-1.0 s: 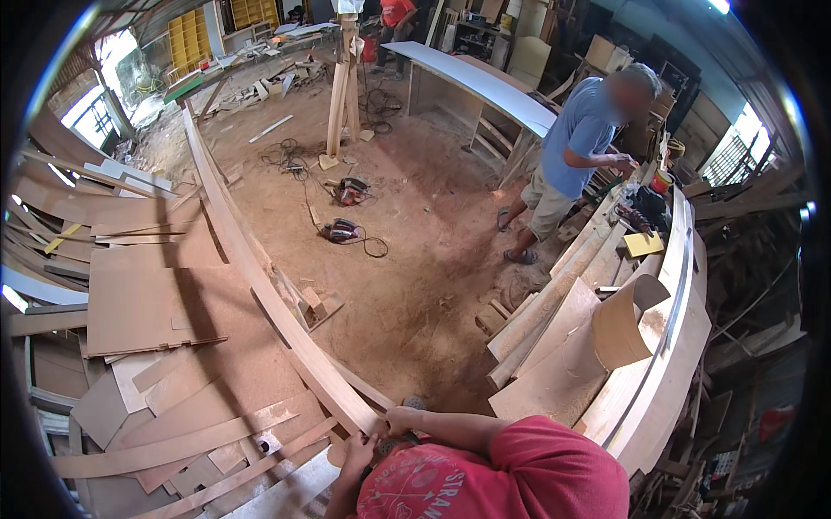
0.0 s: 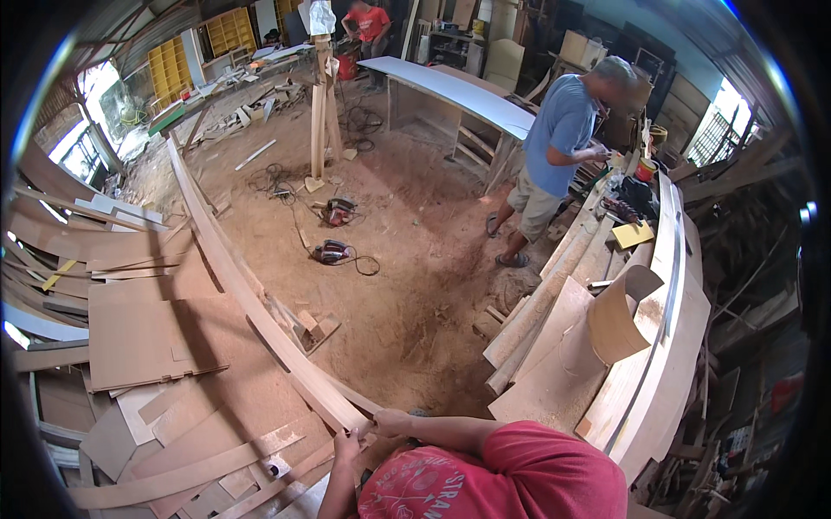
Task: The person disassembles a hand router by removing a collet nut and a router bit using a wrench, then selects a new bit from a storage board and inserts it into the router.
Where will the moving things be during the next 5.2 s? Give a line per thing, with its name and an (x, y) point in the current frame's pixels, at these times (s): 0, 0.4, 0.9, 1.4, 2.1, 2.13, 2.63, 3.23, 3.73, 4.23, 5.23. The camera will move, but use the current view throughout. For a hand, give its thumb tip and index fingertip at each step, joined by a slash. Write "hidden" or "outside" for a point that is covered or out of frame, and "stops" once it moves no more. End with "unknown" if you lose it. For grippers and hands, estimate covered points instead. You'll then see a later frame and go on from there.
small metal router bit: (371, 420) (406, 400) (392, 402) (350, 361) (352, 341) (352, 339) (368, 312) (335, 257) (319, 209) (262, 194) (220, 143)
left hand: (356, 428)/(354, 427) (359, 428)/(327, 411) (359, 428)/(331, 405) (367, 440)/(335, 420) (380, 436)/(339, 422) (380, 436)/(339, 421) (371, 425)/(337, 418) (304, 343)/(285, 345) (270, 280)/(247, 286) (226, 234)/(205, 241) (194, 179)/(183, 183)
right hand: (369, 432)/(377, 427) (401, 410)/(404, 406) (384, 409)/(389, 404) (345, 368)/(346, 364) (349, 345)/(353, 345) (348, 343)/(352, 344) (361, 319)/(366, 319) (328, 262)/(331, 264) (314, 213)/(318, 215) (257, 195)/(261, 198) (216, 144)/(220, 147)

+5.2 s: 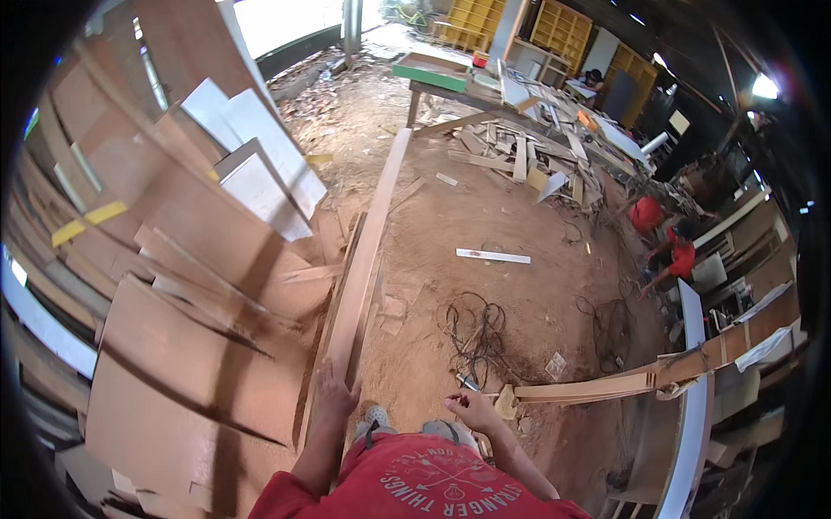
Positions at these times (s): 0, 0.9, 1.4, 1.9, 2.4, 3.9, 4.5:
small metal router bit: (453, 401) (476, 207) (505, 154) (523, 128) (543, 123) (601, 155) (612, 148)
left hand: (356, 383)/(333, 361) (472, 208)/(469, 208) (502, 152)/(501, 156) (518, 128)/(518, 131) (539, 119)/(539, 122) (582, 136)/(580, 138) (573, 136)/(574, 137)
right hand: (444, 403)/(447, 400) (477, 210)/(472, 199) (503, 154)/(503, 151) (524, 124)/(522, 126) (544, 122)/(542, 123) (601, 154)/(599, 155) (612, 147)/(611, 148)

